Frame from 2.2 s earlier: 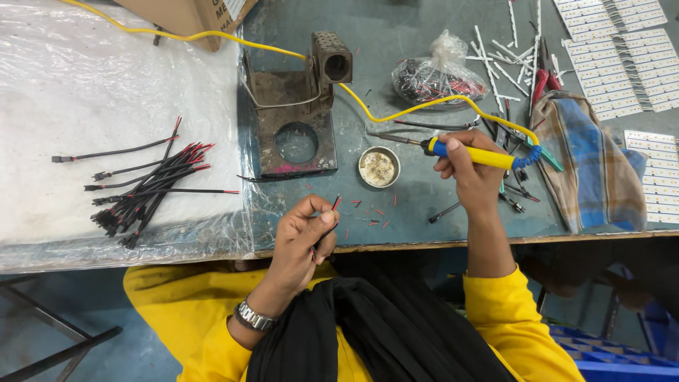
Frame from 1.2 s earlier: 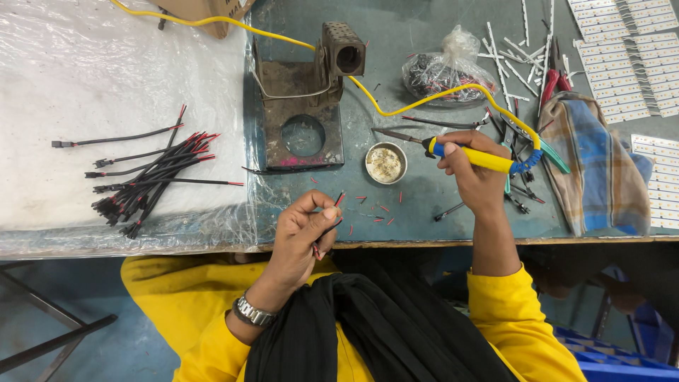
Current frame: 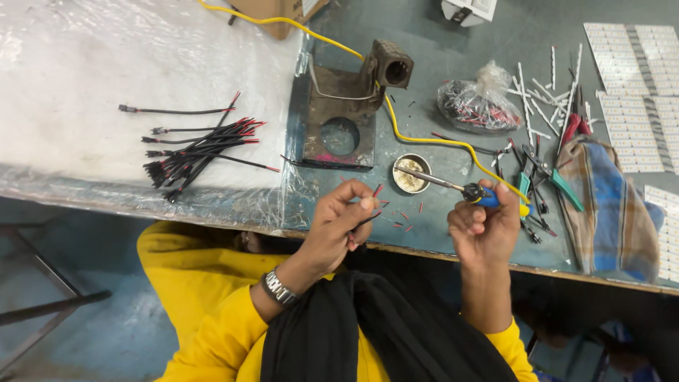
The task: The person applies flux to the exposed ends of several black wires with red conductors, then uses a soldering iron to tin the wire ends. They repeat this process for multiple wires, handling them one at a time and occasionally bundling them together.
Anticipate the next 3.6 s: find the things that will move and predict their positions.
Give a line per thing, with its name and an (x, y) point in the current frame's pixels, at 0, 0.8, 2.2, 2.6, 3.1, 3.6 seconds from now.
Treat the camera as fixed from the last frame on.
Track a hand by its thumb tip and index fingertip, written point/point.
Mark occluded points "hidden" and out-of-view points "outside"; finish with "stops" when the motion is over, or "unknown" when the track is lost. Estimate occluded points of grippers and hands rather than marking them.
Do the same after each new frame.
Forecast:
yellow and blue soldering iron: (486, 197) (487, 197) (487, 197) (488, 197) (496, 195) (502, 202)
small bunch of black wires with red tips: (359, 218) (371, 202) (374, 202) (375, 202) (378, 203) (371, 214)
left hand: (368, 201)/(370, 208) (381, 185)/(381, 197) (385, 185)/(385, 198) (386, 185)/(386, 197) (388, 185)/(386, 194) (376, 190)/(366, 202)
right hand: (504, 188)/(487, 187) (502, 185)/(488, 186) (502, 186)/(487, 186) (503, 185)/(488, 185) (512, 184)/(497, 184) (520, 193)/(500, 193)

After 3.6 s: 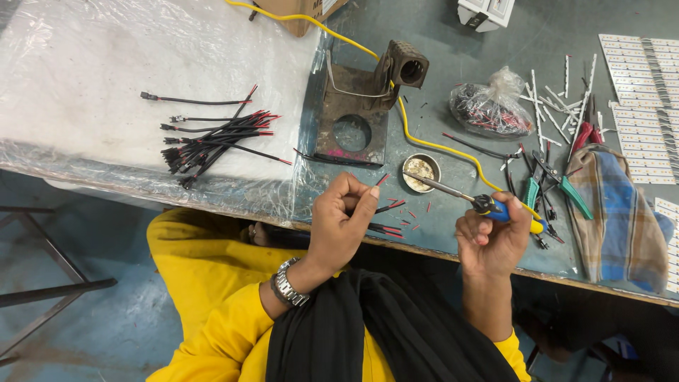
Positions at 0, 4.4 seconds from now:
yellow and blue soldering iron: (499, 210) (560, 144)
left hand: (375, 192)/(364, 203) (248, 53)/(242, 50)
right hand: (517, 203)/(498, 202) (566, 125)/(546, 117)

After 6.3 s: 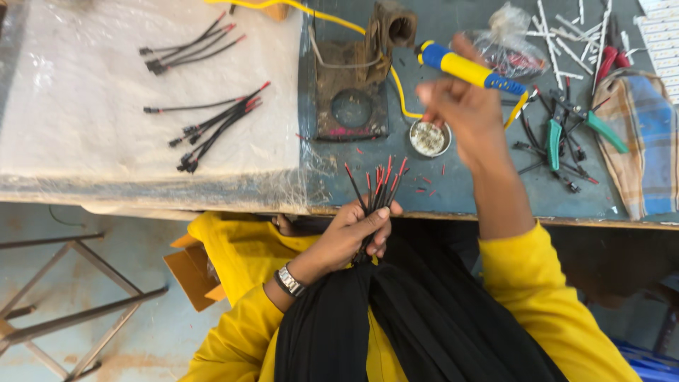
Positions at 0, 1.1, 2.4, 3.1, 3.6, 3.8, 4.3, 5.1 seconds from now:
thick bundle of black wires with red tips: (376, 207) (382, 217) (368, 200) (370, 201) (372, 193) (372, 195) (371, 197) (367, 204)
left hand: (384, 212)/(397, 213) (381, 209)/(399, 211) (369, 192)/(384, 188) (370, 193)/(383, 191) (376, 190)/(391, 187) (375, 189)/(390, 186) (373, 189)/(387, 190) (370, 195)/(385, 199)
right hand: (427, 96)/(455, 45) (391, 202)/(386, 159) (383, 171)/(392, 121) (389, 160)/(400, 108) (387, 166)/(390, 127) (386, 171)/(388, 136) (384, 171)/(386, 132) (374, 184)/(368, 154)

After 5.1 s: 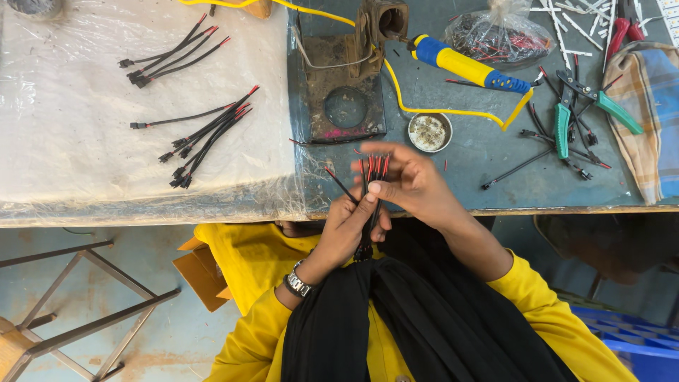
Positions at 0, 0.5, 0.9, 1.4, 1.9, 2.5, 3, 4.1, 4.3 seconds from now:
thick bundle of black wires with red tips: (369, 204) (360, 189) (360, 190) (362, 190) (368, 190) (368, 194) (373, 202) (361, 192) (360, 189)
single black wire with red tip: hidden hidden hidden hidden hidden (339, 178) (345, 183) (267, 116) (252, 130)
left hand: (372, 193)/(387, 196) (369, 182)/(374, 177) (370, 184)/(369, 168) (372, 187)/(371, 167) (379, 188)/(383, 172) (370, 185)/(390, 182) (375, 191)/(388, 201) (284, 131)/(260, 110) (352, 181)/(347, 148)
right hand: (374, 183)/(367, 151) (368, 176)/(372, 165) (367, 173)/(371, 170) (372, 171)/(380, 170) (379, 163)/(384, 164) (426, 155)/(425, 140) (377, 181)/(363, 176) (373, 164)/(358, 166) (363, 172)/(351, 172)

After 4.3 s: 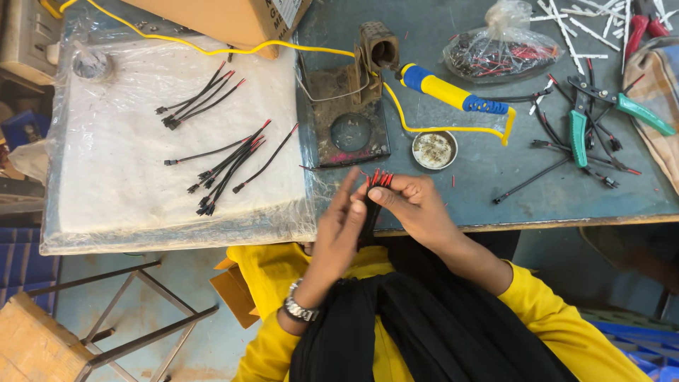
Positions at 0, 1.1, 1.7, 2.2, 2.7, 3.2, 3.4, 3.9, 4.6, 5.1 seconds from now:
left hand: (362, 202)/(357, 170) (371, 201)/(384, 211) (376, 202)/(388, 207) (379, 200)/(393, 201) (381, 198)/(395, 200) (382, 200)/(396, 198) (383, 200)/(396, 198) (379, 199)/(394, 210) (376, 201)/(392, 210) (277, 143)/(268, 134)
right hand: (374, 193)/(363, 193) (381, 185)/(373, 181) (384, 183)/(378, 177) (387, 183)/(385, 155) (390, 183)/(385, 164) (392, 179)/(390, 175) (394, 180)/(392, 176) (390, 180)/(378, 172) (385, 184)/(374, 181) (386, 182)/(374, 180)

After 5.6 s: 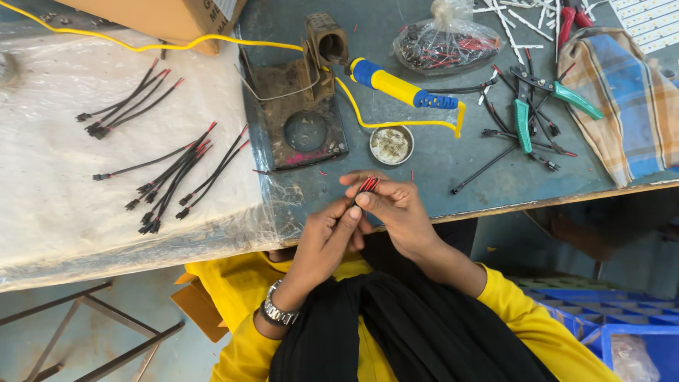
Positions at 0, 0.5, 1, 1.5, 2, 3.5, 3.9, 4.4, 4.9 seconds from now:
small round flux tin: (392, 143) (392, 143) (384, 173) (372, 190) (377, 198) (381, 201) (379, 205) stops
thick bundle of black wires with red tips: (356, 208) (313, 217) (332, 224) (338, 234) (349, 240) (352, 237) stops
left hand: (358, 208)/(366, 219) (316, 217)/(325, 219) (329, 225)/(343, 235) (332, 235)/(330, 256) (341, 235)/(340, 259) (344, 233)/(334, 257) (347, 231)/(339, 249) stops
right hand: (364, 197)/(352, 194) (383, 179)/(401, 140) (378, 201)/(395, 153) (374, 210)/(405, 180) (382, 216)/(423, 186) (386, 217)/(438, 192) (385, 223)/(439, 192) stops

